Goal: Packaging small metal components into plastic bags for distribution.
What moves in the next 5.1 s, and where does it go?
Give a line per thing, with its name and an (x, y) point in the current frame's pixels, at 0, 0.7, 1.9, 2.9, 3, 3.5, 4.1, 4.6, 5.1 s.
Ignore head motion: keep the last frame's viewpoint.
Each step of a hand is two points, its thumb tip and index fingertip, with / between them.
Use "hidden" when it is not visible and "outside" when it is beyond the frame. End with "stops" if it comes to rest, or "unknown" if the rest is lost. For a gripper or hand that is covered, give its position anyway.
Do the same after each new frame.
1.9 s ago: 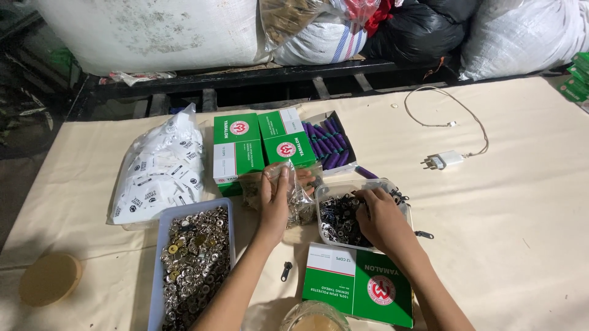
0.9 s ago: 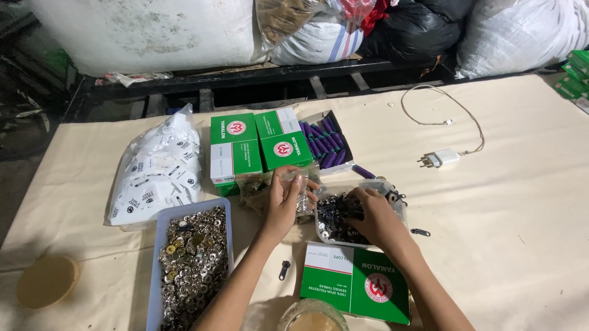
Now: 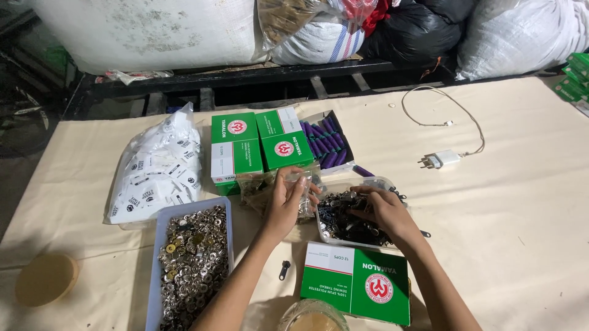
small clear plastic bag of metal parts: (301, 195) (295, 191) (320, 198) (299, 191) stops
left hand: (302, 179)/(302, 174) (289, 174)/(294, 170) (335, 205)/(330, 183) (288, 176)/(303, 172) (290, 175)/(304, 172) (292, 174)/(304, 168) (291, 174)/(306, 171) (288, 171)/(303, 168) (286, 172)/(300, 168)
right hand: (364, 197)/(347, 187) (359, 225)/(353, 217) (349, 197)/(337, 188) (343, 214)/(342, 195) (343, 217)/(341, 195) (348, 209)/(342, 202) (344, 210)/(342, 204) stops

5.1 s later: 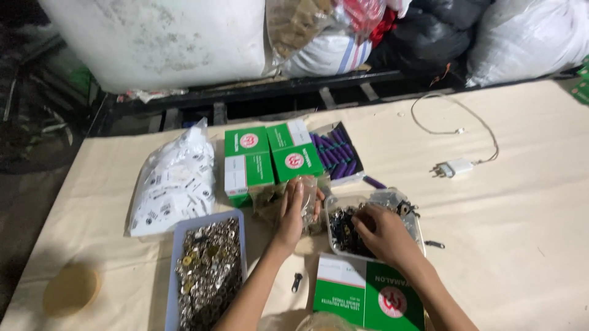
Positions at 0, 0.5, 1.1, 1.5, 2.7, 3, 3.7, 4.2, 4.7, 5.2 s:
small clear plastic bag of metal parts: (307, 200) (307, 199) (315, 209) (318, 205) (315, 204) (316, 206) (317, 207) (312, 210) (318, 206) (318, 203)
left hand: (298, 184)/(311, 179) (303, 186)/(307, 175) (332, 205)/(334, 189) (325, 201)/(332, 193) (321, 199)/(328, 191) (323, 202)/(330, 192) (323, 206)/(321, 206) (329, 209)/(315, 193) (334, 210)/(328, 203) (327, 209)/(318, 203)
right hand: (354, 221)/(354, 218) (354, 219)/(354, 219) (353, 220)/(354, 218) (351, 219)/(354, 218) (353, 213)/(353, 212) (354, 215)/(353, 215) (368, 211)/(360, 204) (372, 217)/(369, 211) (360, 220)/(360, 215) (368, 224)/(361, 210)

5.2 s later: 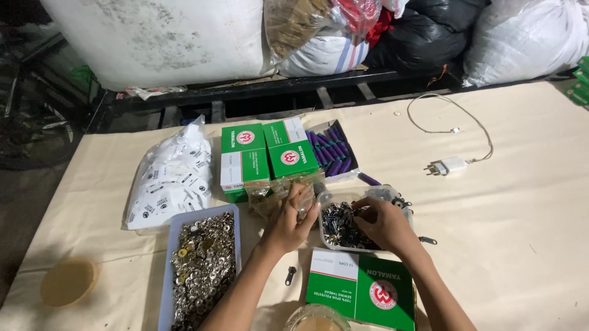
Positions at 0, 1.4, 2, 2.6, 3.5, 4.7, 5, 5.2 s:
small clear plastic bag of metal parts: (310, 198) (316, 205) (313, 202) (313, 201) (321, 206) (302, 216) (299, 217) (306, 222)
clear tub of dark metal parts: (364, 222) (364, 222) (363, 217) (366, 211) (364, 206) (369, 198) stops
left hand: (318, 203)/(310, 198) (336, 210)/(321, 192) (331, 202)/(317, 193) (330, 206)/(313, 191) (340, 212)/(326, 201) (315, 230)/(310, 221) (312, 229)/(288, 227) (300, 215)/(275, 212)
right hand: (360, 219)/(354, 206) (365, 210)/(363, 205) (385, 191)/(377, 193) (371, 218)/(362, 216) (363, 236)/(363, 235) (362, 238)/(372, 242) (362, 236)/(372, 240) (361, 229)/(371, 235)

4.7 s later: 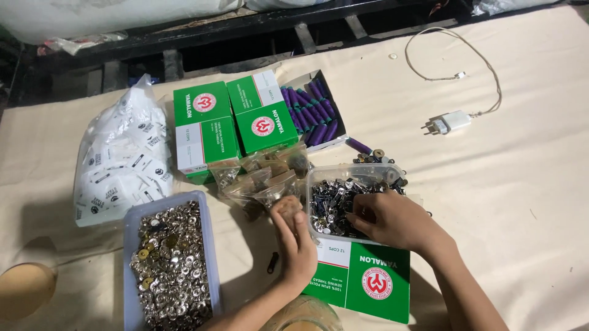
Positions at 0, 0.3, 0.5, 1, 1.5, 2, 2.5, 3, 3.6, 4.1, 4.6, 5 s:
small clear plastic bag of metal parts: (281, 199) (278, 195) (286, 204) (298, 178) (319, 175) (318, 177) (315, 177) (334, 187) (330, 182) stops
left hand: (296, 215)/(291, 202) (294, 211)/(268, 205) (277, 200)/(250, 193) (328, 169)/(318, 162) (350, 181)/(335, 163) (334, 177)/(321, 162) (335, 177)/(323, 161) (355, 189)/(347, 177) (351, 187)/(338, 174) (350, 186)/(339, 171) (351, 192)/(340, 177) (348, 191)/(338, 173)
right hand: (350, 219)/(360, 221) (349, 217)/(360, 221) (349, 211)/(359, 217) (360, 208)/(354, 195) (361, 205)/(359, 198) (351, 208)/(348, 198) (316, 259)/(327, 223) (339, 246)/(352, 208) (355, 190)/(365, 196) unknown

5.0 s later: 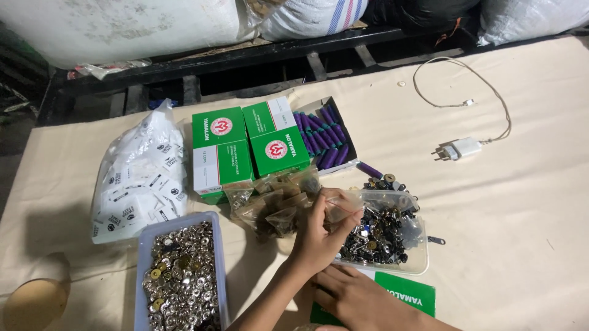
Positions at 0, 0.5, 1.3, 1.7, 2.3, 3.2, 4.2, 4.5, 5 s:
small clear plastic bag of metal parts: (341, 207) (341, 209) (338, 209) (323, 208) (330, 203) (328, 207) (333, 211) (333, 211) (328, 208)
flat green Yamalon thread box: (375, 303) (385, 307) stops
left hand: (359, 215)/(349, 198) (361, 218)/(351, 202) (347, 203)/(336, 204) (335, 218)/(330, 187) (335, 201)/(333, 174) (317, 202)/(333, 184) (356, 221)/(360, 206) (353, 225)/(358, 228) (348, 209)/(355, 203)
right hand: (311, 330)/(311, 298) (328, 303)/(318, 299) (362, 225)/(358, 227) (367, 221)/(361, 216) (353, 243)/(349, 227) (362, 227)/(361, 222) (395, 225)/(381, 211) (385, 230)/(374, 225) (359, 251)/(360, 234)

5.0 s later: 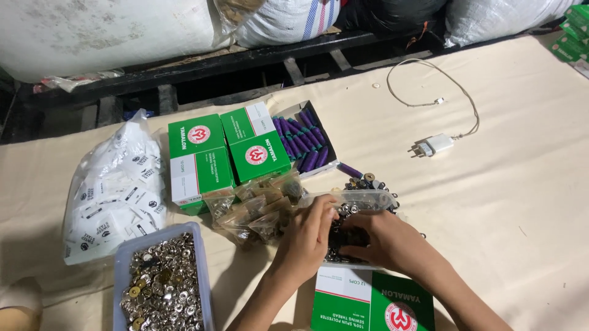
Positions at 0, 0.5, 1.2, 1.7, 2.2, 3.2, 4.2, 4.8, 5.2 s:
small clear plastic bag of metal parts: (311, 210) (309, 215) (310, 214) (310, 212) (308, 214) (316, 206) (276, 215) stops
left hand: (330, 210)/(337, 204) (344, 231)/(337, 224) (332, 218)/(335, 216) (331, 215)/(338, 204) (336, 218)/(344, 212) (328, 209)/(334, 202) (293, 205)/(301, 199) (311, 206)/(315, 207) (313, 207)/(316, 207)
right hand: (345, 252)/(345, 235) (353, 219)/(354, 221) (359, 227)/(350, 215) (353, 230)/(352, 209) (357, 229)/(345, 207) (337, 255)/(340, 210) (339, 229)/(342, 211) (340, 224)/(333, 219) (345, 219)/(343, 208)

